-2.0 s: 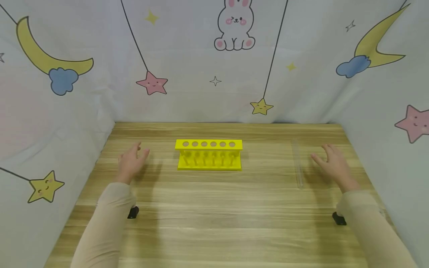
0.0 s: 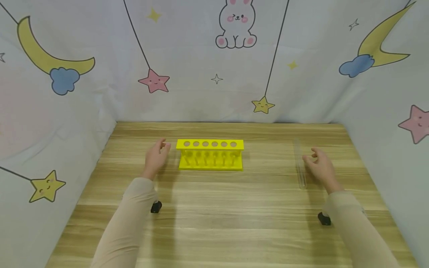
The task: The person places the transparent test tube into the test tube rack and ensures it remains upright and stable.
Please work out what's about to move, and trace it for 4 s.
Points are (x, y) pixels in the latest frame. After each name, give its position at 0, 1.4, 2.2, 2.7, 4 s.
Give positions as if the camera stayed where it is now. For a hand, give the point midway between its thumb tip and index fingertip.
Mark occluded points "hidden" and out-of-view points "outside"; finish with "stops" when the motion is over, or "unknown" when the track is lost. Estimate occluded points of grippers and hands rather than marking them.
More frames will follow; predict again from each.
left hand: (165, 140) (174, 137) (179, 136) stops

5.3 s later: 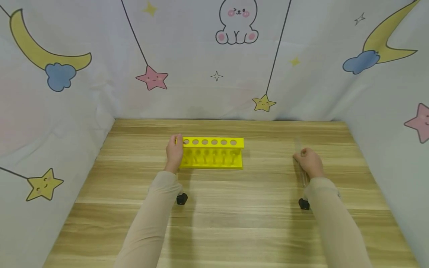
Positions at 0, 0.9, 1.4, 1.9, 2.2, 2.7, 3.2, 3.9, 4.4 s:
transparent test tube: (300, 161) (303, 160) (305, 156) (306, 153) (307, 150) (308, 149) (308, 147) (310, 142) (310, 140)
right hand: (293, 153) (295, 150) (297, 146) (298, 142) (299, 141) (300, 140) (300, 137) (300, 132) (301, 129)

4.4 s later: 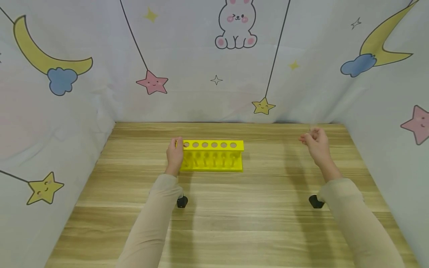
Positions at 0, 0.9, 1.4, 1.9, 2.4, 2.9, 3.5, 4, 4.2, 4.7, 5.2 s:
transparent test tube: (309, 142) (304, 137) (300, 135) (296, 133) (289, 129) (280, 127) (268, 123) (260, 122) (256, 121) (249, 120) (244, 119)
right hand: (301, 132) (294, 130) (290, 130) (285, 129) (278, 127) (270, 125) (261, 121) (253, 120) (249, 121) (241, 120) (236, 120)

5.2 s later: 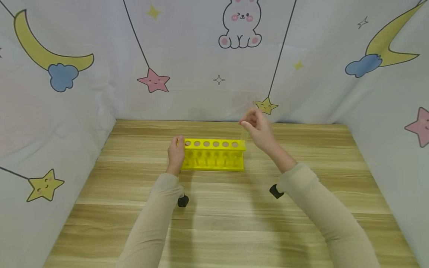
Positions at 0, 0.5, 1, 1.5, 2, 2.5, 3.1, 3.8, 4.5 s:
transparent test tube: (247, 120) (243, 120) (240, 119) (239, 119) (238, 121) (238, 123) (237, 125) stops
right hand: (239, 120) (235, 120) (232, 119) (231, 119) (231, 121) (230, 122) (230, 124) stops

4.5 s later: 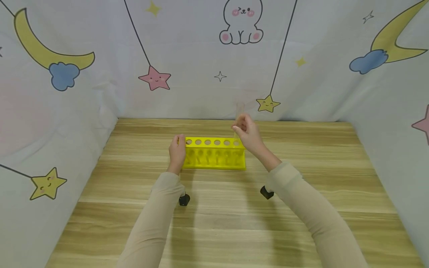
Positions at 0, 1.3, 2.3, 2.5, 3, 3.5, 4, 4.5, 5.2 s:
transparent test tube: (238, 127) (238, 133) (236, 136) (236, 136) (236, 138) (236, 139) (235, 141) stops
right hand: (231, 125) (230, 130) (230, 133) (229, 133) (230, 135) stops

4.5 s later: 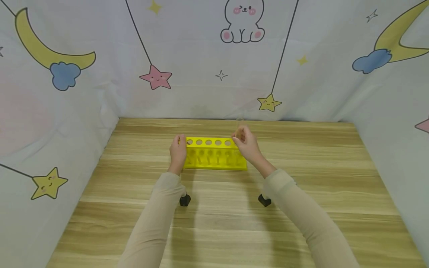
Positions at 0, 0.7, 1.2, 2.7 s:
right hand: (232, 136) (230, 136) (230, 138) (246, 138)

